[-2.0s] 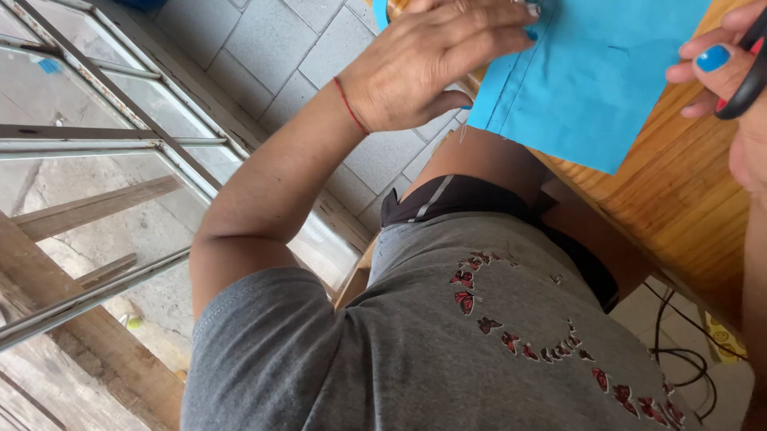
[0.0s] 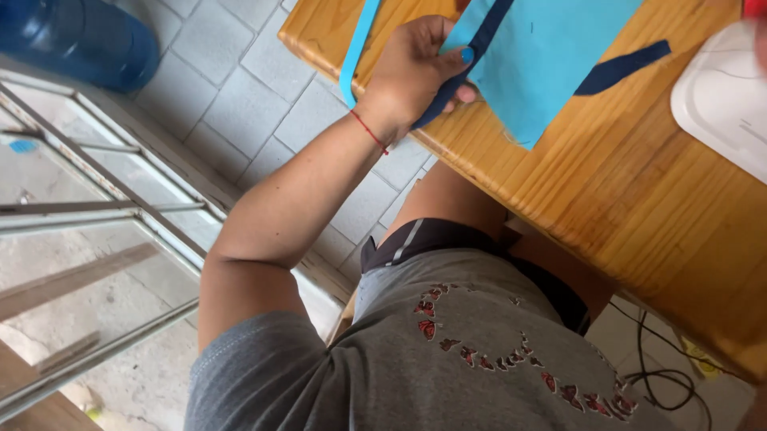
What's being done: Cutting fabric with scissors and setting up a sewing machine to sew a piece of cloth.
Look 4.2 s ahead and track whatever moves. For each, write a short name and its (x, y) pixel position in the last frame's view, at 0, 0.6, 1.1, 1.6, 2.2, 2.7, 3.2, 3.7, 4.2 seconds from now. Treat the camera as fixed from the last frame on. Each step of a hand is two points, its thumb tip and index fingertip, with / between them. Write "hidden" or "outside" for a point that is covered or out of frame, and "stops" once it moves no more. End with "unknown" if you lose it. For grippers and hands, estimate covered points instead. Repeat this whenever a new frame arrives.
turquoise fabric panel with navy stripe: (551, 54) (507, 54) (493, 54) stops
black and red scissors: hidden (541, 173) (544, 166) (538, 159) (530, 153) stops
short pointed navy ribbon end: (436, 104) (407, 112) (403, 119) (407, 124) (408, 130) stops
left hand: (467, 54)/(466, 53) (425, 91)/(449, 59) (429, 100)/(449, 62) (434, 104)/(451, 62) (436, 113)/(452, 71) (428, 116)/(454, 72) stops
right hand: (742, 74)/(721, 36) (574, 216)/(555, 227) (566, 215)/(563, 218) (559, 209)/(556, 212) (547, 198)/(549, 201) (540, 201)/(540, 202) stops

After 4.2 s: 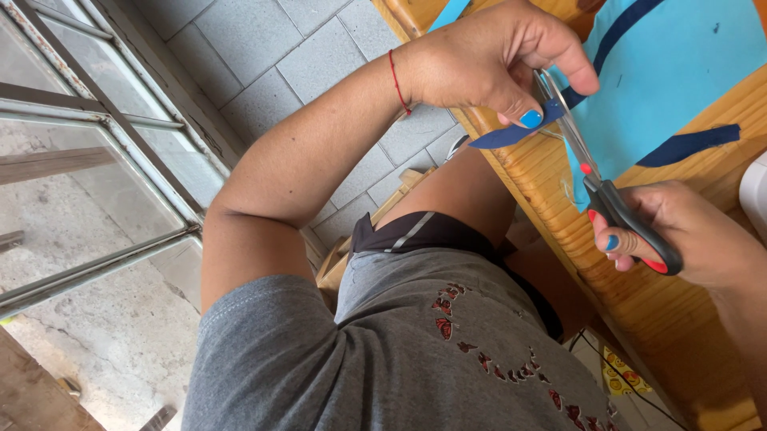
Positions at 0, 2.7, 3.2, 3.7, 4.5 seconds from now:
turquoise fabric panel with navy stripe: (659, 78) (661, 114) hidden hidden (693, 174)
left hand: (542, 130)/(591, 88) (590, 73)/(592, 62) unknown

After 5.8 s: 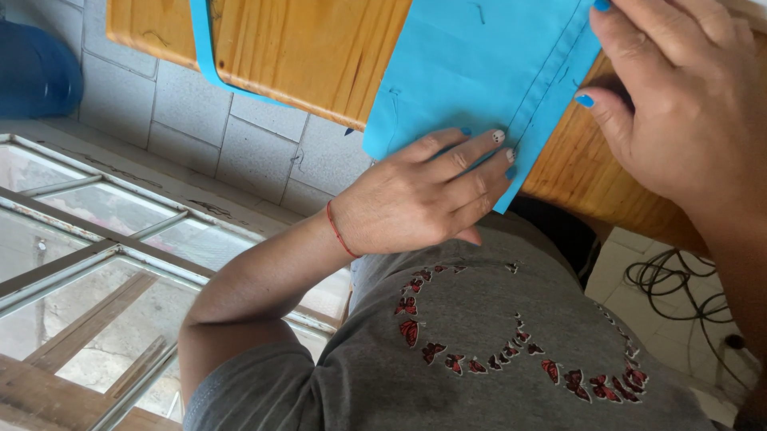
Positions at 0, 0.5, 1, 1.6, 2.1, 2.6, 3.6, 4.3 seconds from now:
turquoise fabric panel with navy stripe: (485, 72) (482, 80) (490, 67) (494, 53) (497, 47) (498, 42) (503, 38) (472, 67)
left hand: (491, 238)/(502, 181) (492, 250)/(503, 174) (494, 251)/(504, 173) (496, 248)/(517, 170) (498, 246)/(515, 171) (501, 248)/(516, 174) (501, 196)/(540, 182) (474, 191)/(493, 176)
right hand: (579, 99)/(601, 14) (562, 135)/(577, 65) (556, 136)/(571, 59) (568, 102)/(610, 19) (562, 106)/(604, 6) (553, 92)/outside (641, 21)/outside (546, 150)/(555, 67)

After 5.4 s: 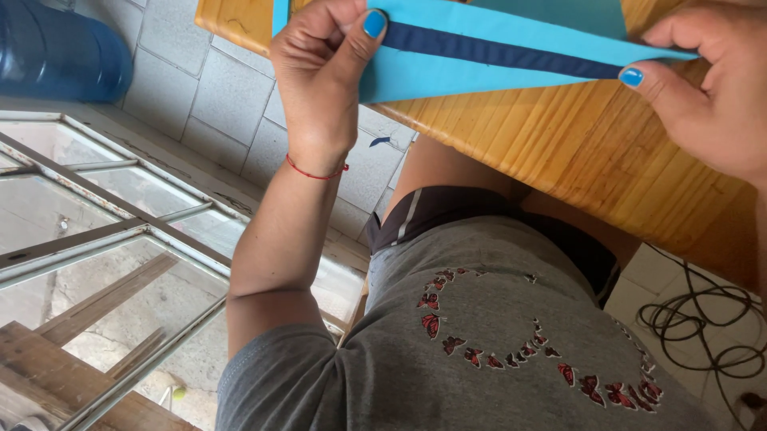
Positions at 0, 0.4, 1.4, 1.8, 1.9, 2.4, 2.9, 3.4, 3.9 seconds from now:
turquoise fabric panel with navy stripe: (497, 50) (499, 37) outside (530, 64) (512, 72) (488, 68) (506, 65) (518, 66) (522, 62)
left hand: (379, 21)/(381, 7) (352, 10)/(356, 7) outside (365, 80)/(391, 86) (366, 97)/(391, 99) (473, 191)/(465, 121) (491, 194)/(482, 113) (453, 182)/(427, 107) (469, 216)/(452, 109)
right hand: (626, 62)/(641, 51) (659, 57)/(683, 22) unknown

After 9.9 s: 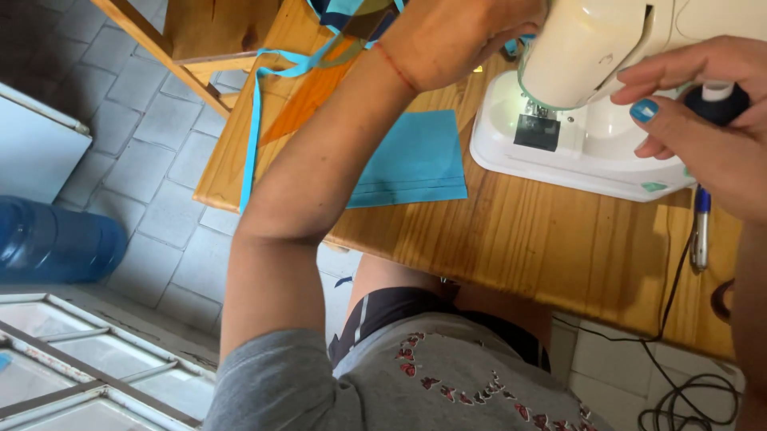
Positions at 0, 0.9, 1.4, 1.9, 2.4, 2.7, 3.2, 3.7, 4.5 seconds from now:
dark thread spool: (715, 102) (707, 124) (708, 142) (690, 213) (674, 274) (666, 307) (593, 229) (556, 212) (561, 253)
right hand: (640, 94)/(629, 69) (641, 123)/(621, 105) (641, 133)/(623, 112) unknown

